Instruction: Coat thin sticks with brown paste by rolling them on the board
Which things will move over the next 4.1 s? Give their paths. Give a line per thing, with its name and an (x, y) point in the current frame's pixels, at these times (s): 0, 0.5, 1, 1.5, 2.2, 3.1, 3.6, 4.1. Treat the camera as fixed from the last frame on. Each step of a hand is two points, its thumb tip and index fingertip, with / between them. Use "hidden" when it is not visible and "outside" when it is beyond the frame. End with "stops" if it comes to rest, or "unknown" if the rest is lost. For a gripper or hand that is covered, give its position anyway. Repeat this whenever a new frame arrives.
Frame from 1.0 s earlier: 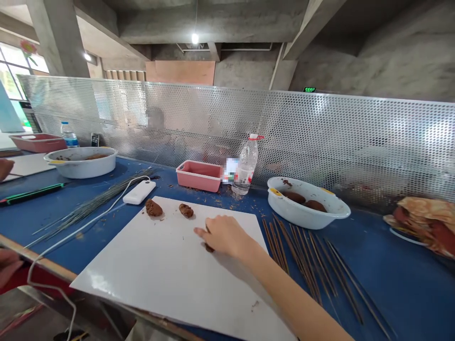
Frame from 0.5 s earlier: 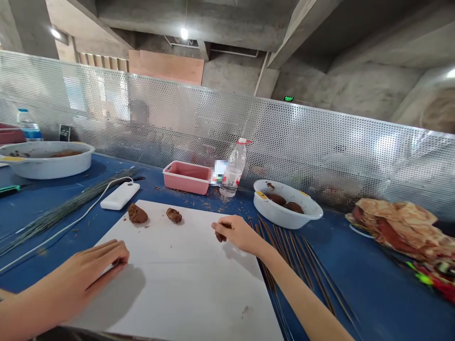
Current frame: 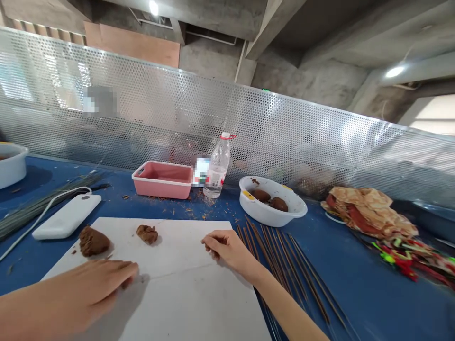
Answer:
small piece of brown paste: (212, 248) (218, 243) (222, 239) (220, 245) (224, 239) (214, 252) (216, 245) (214, 253)
thin bare stick: hidden (182, 266) (164, 270) (184, 274) hidden outside hidden hidden
right hand: (202, 234)/(203, 248) (207, 235)/(204, 237) (208, 237)/(208, 237) (213, 229)/(209, 239) (213, 232)/(213, 235) (204, 243)/(205, 248) (206, 242)/(206, 245) (201, 247)/(204, 253)

